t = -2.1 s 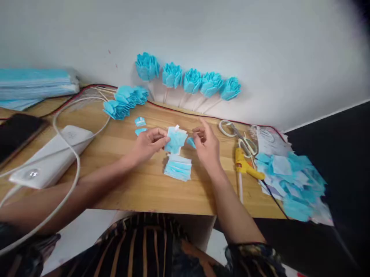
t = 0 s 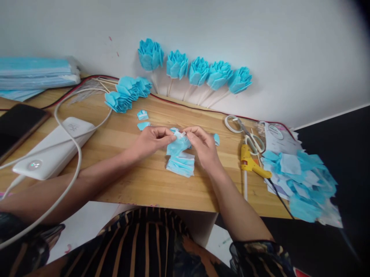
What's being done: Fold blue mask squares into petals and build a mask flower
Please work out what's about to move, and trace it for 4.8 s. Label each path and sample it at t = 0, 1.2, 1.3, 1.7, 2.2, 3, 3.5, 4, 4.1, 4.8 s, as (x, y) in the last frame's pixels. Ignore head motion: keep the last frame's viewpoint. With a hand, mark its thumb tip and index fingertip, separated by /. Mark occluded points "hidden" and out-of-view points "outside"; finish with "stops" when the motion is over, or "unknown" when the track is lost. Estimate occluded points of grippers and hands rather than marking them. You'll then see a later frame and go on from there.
thin blue mask square: (179, 143) (178, 144) (178, 145) (179, 145) (177, 145) (167, 122) (156, 108) (153, 105) (153, 104) (177, 130)
left hand: (179, 139)/(174, 143) (178, 138)/(172, 144) (178, 139)/(172, 145) (178, 141)/(173, 146) (177, 140)/(173, 145) (160, 112)/(155, 122) (149, 96)/(143, 111) (142, 94)/(138, 108) (142, 93)/(137, 109) (167, 119)/(159, 133)
right hand: (186, 133)/(182, 134) (187, 131)/(181, 134) (183, 134)/(181, 134) (189, 130)/(188, 134) (182, 135)/(180, 137) (207, 123)/(201, 136) (180, 135)/(175, 131) (180, 130)/(176, 131) (184, 129)/(180, 126) (177, 134)/(175, 127)

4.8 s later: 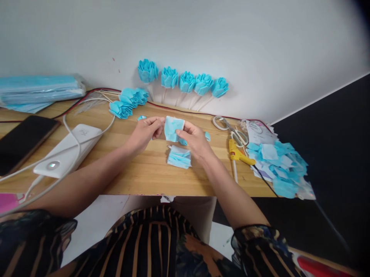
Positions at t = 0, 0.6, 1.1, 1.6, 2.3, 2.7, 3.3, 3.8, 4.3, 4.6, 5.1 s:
thin blue mask square: (174, 129) (178, 126) (194, 153) stops
folded blue petal with white band: (143, 119) (143, 119) (143, 119) (143, 119) (143, 119) (143, 119) (143, 119) (143, 119) (143, 119) (162, 127) (162, 127)
folded blue petal: (145, 128) (145, 128) (145, 128) (145, 128) (145, 128) (145, 128) (145, 128) (163, 131) (169, 134) stops
folded blue petal: (152, 134) (152, 134) (152, 134) (152, 134) (152, 134) (152, 134) (152, 134) (170, 133) (178, 136) stops
folded blue petal: (183, 142) (183, 142) (183, 142) (183, 142) (183, 142) (194, 140) hidden hidden hidden (194, 138) (194, 138)
left hand: (166, 119)/(160, 132) (173, 129)/(169, 132) (167, 128)/(165, 135) (170, 129)/(166, 136) (168, 126)/(167, 134) (151, 115)/(154, 123) (142, 156)/(146, 162) (143, 157)/(146, 163) (144, 156)/(147, 163) (144, 157)/(146, 165) (149, 156)/(155, 154)
right hand: (175, 131)/(173, 127) (184, 126)/(181, 120) (208, 154)/(205, 143) (209, 135)/(207, 127) (210, 134)/(202, 126) (194, 133)/(189, 138) (168, 127)/(156, 132) (171, 126)/(162, 131) (155, 121)/(142, 122) (183, 116)/(174, 118) (155, 213)/(147, 200)

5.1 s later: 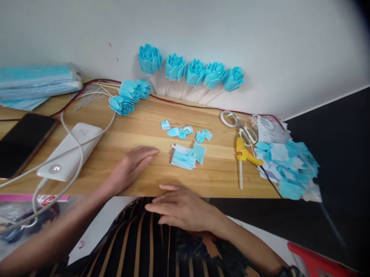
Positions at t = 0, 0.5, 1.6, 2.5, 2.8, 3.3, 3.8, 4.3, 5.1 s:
blue and white mask piece: hidden hidden (265, 124) (174, 130) (180, 131) (175, 125) (162, 145) stops
blue and white mask piece: hidden hidden (268, 112) (181, 116) (184, 115) (199, 106) (203, 108) (177, 135) (176, 124)
left hand: (152, 159)/(159, 156) (145, 163)/(142, 169) (179, 162)/(184, 160) (174, 116)/(166, 130) (179, 128)/(174, 131) (178, 130)/(169, 134) (174, 125)/(162, 140) (174, 123)/(177, 114) (172, 120)/(170, 109)
right hand: (160, 220)/(151, 205) (309, 137)/(305, 136) (270, 112)/(269, 118) (186, 119)/(187, 122) (189, 116)/(190, 123) (202, 110)/(203, 115) (199, 115)/(203, 114) (182, 128)/(180, 132) (185, 120)/(185, 123)

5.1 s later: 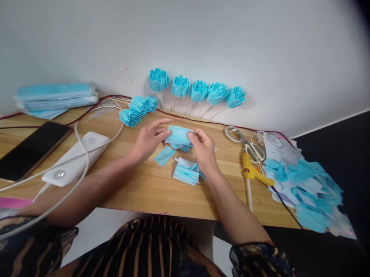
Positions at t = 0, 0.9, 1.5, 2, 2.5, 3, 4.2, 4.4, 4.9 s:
blue and white mask piece: (165, 155) (165, 155) (165, 155) (165, 155) (167, 149) (176, 140) (178, 140) (176, 139) (173, 140)
blue and white mask piece: (179, 136) (172, 138) (208, 137) stops
left hand: (175, 132)/(174, 122) (171, 128)/(166, 135) (170, 129)/(172, 129) (167, 126)/(168, 127) (166, 126)/(168, 127) (179, 137)/(171, 142) (179, 139)/(171, 143) (175, 133)/(169, 138) (173, 131)/(170, 133)
right hand: (188, 132)/(187, 135) (180, 140)/(181, 126) (218, 136)/(219, 125) (188, 140)/(182, 138) (171, 149)/(170, 152) (182, 135)/(178, 136) (183, 140)/(180, 124) (180, 140)/(179, 125) (179, 139)/(178, 134)

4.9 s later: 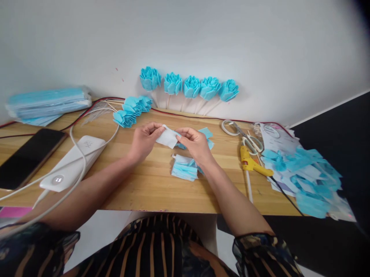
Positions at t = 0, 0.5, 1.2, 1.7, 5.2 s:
blue and white mask piece: (168, 138) (173, 144) (183, 131) (203, 131) (203, 133)
left hand: (168, 128)/(165, 131) (172, 137)/(172, 139) (178, 141)/(174, 143) (185, 272)/(198, 270) unknown
right hand: (175, 136)/(174, 132) (173, 139)/(170, 126) (194, 123)/(193, 130) (212, 129)/(209, 128) (216, 131)/(214, 125)

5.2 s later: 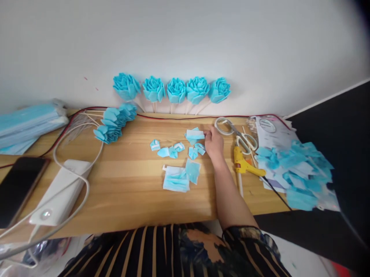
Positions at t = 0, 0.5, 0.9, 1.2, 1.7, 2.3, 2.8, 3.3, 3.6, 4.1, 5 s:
stack of blue mask squares: (176, 178) (176, 178) (176, 178) (176, 178) (176, 178) (176, 178) (175, 181) (180, 171) (182, 176) stops
blue and white mask piece: (195, 135) (193, 136) (198, 133) (196, 135) (171, 156) (157, 172) (156, 176) stops
blue and white mask piece: (193, 139) (193, 139) (192, 135) (189, 138) (169, 161) hidden hidden hidden hidden hidden hidden
right hand: (209, 132)/(206, 125) (198, 133)/(198, 130) (203, 129)/(202, 129) (199, 130)/(200, 120) (175, 150)/(171, 133) (201, 167)/(194, 160) (177, 193)/(172, 178) (182, 180)/(176, 172) (190, 180)/(185, 165) (210, 167)/(202, 159) (197, 155)/(186, 151)

